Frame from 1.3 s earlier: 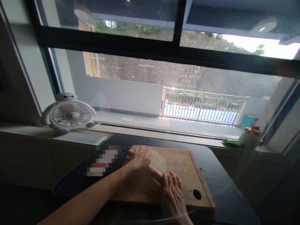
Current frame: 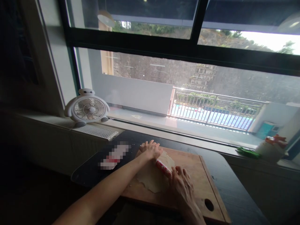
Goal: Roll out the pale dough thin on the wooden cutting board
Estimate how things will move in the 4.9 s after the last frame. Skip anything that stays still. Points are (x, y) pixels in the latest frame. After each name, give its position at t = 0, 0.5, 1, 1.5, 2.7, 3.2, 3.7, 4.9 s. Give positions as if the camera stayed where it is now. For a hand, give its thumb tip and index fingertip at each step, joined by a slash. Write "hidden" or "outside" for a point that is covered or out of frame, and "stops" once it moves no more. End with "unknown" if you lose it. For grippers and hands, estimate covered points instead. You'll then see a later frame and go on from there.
wooden rolling pin with red and white label: (163, 167) (158, 175) (156, 158) (156, 161) (156, 169) (147, 162) (154, 169) (176, 152)
left hand: (162, 149)/(160, 147) (151, 161)/(153, 154) (158, 151)/(156, 148) (154, 158)/(154, 154) (144, 178)/(150, 170) unknown
right hand: (172, 174)/(171, 171) (171, 186)/(167, 182) (168, 150)/(168, 153) (169, 160)/(168, 156) (169, 154)/(166, 151) (152, 145)/(153, 143) (173, 168)/(170, 164) (184, 169)/(184, 161)

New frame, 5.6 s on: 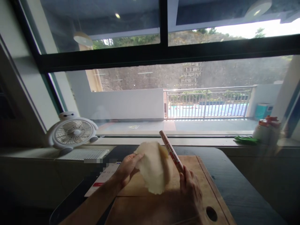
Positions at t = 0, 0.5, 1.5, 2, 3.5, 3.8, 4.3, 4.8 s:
wooden rolling pin with red and white label: (173, 156) (157, 169) (156, 177) (152, 185) (160, 177) (155, 183) (162, 177) (154, 183)
pale sheet of dough: (154, 167) (149, 187) stops
left hand: (144, 155)/(146, 158) (132, 175)/(133, 178) (156, 155)/(154, 156) (147, 167)/(149, 162) (161, 154)/(159, 156) (153, 162)/(152, 162) (162, 158)/(160, 157) (151, 168)/(153, 167)
right hand: (183, 175)/(183, 166) (174, 182)/(170, 174) (167, 189)/(167, 180) (167, 196)/(163, 184) (174, 193)/(173, 184) (169, 200)/(169, 189) (174, 189)/(173, 179) (171, 193)/(170, 185)

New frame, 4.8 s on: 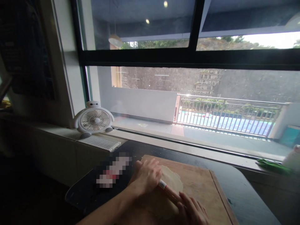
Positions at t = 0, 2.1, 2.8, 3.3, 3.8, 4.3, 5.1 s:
wooden rolling pin with red and white label: (164, 187) (161, 188) (169, 183) (171, 183) (170, 183) (172, 183) (165, 183)
left hand: (161, 170)/(162, 170) (157, 174)/(160, 166) (169, 164)/(168, 167) (174, 162)/(173, 156) (170, 167)/(170, 162) (175, 162)/(174, 158) (160, 171)/(162, 163)

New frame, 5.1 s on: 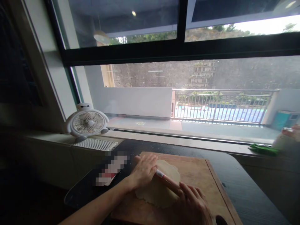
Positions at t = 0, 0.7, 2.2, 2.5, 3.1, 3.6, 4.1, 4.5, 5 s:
wooden rolling pin with red and white label: (162, 176) (172, 168) (163, 179) (167, 180) (165, 181) (164, 181) (168, 178) (163, 183) (168, 178)
left hand: (158, 166)/(159, 157) (157, 152)/(158, 155) (153, 152)/(155, 151) (164, 151)/(164, 154) (160, 158)/(161, 157) (157, 162)/(159, 159) (168, 152)/(166, 151) (154, 163)/(156, 155) (168, 151)/(165, 147)

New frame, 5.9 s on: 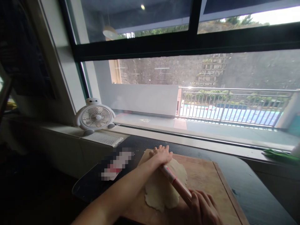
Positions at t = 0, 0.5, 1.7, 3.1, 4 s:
wooden rolling pin with red and white label: (172, 178) (167, 186) (161, 182) (147, 170) (147, 171)
left hand: (171, 152)/(168, 148) (159, 165)/(161, 157) (147, 184)/(151, 170) (134, 190)/(138, 176) (133, 193)/(136, 177)
right hand: (194, 199)/(188, 195) (187, 202)/(186, 198) (184, 192)/(182, 189) (151, 150)/(154, 147) (150, 148)/(154, 146)

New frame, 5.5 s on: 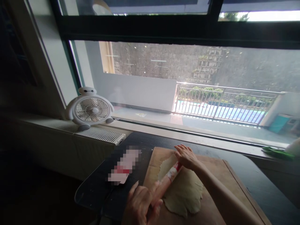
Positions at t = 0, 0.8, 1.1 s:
wooden rolling pin with red and white label: (168, 178) (175, 180) (162, 171)
left hand: (159, 203)/(160, 183) (164, 204)/(165, 187) (151, 195)/(150, 183)
right hand: (175, 152)/(175, 147) (185, 159)/(183, 153) (165, 148)/(165, 143)

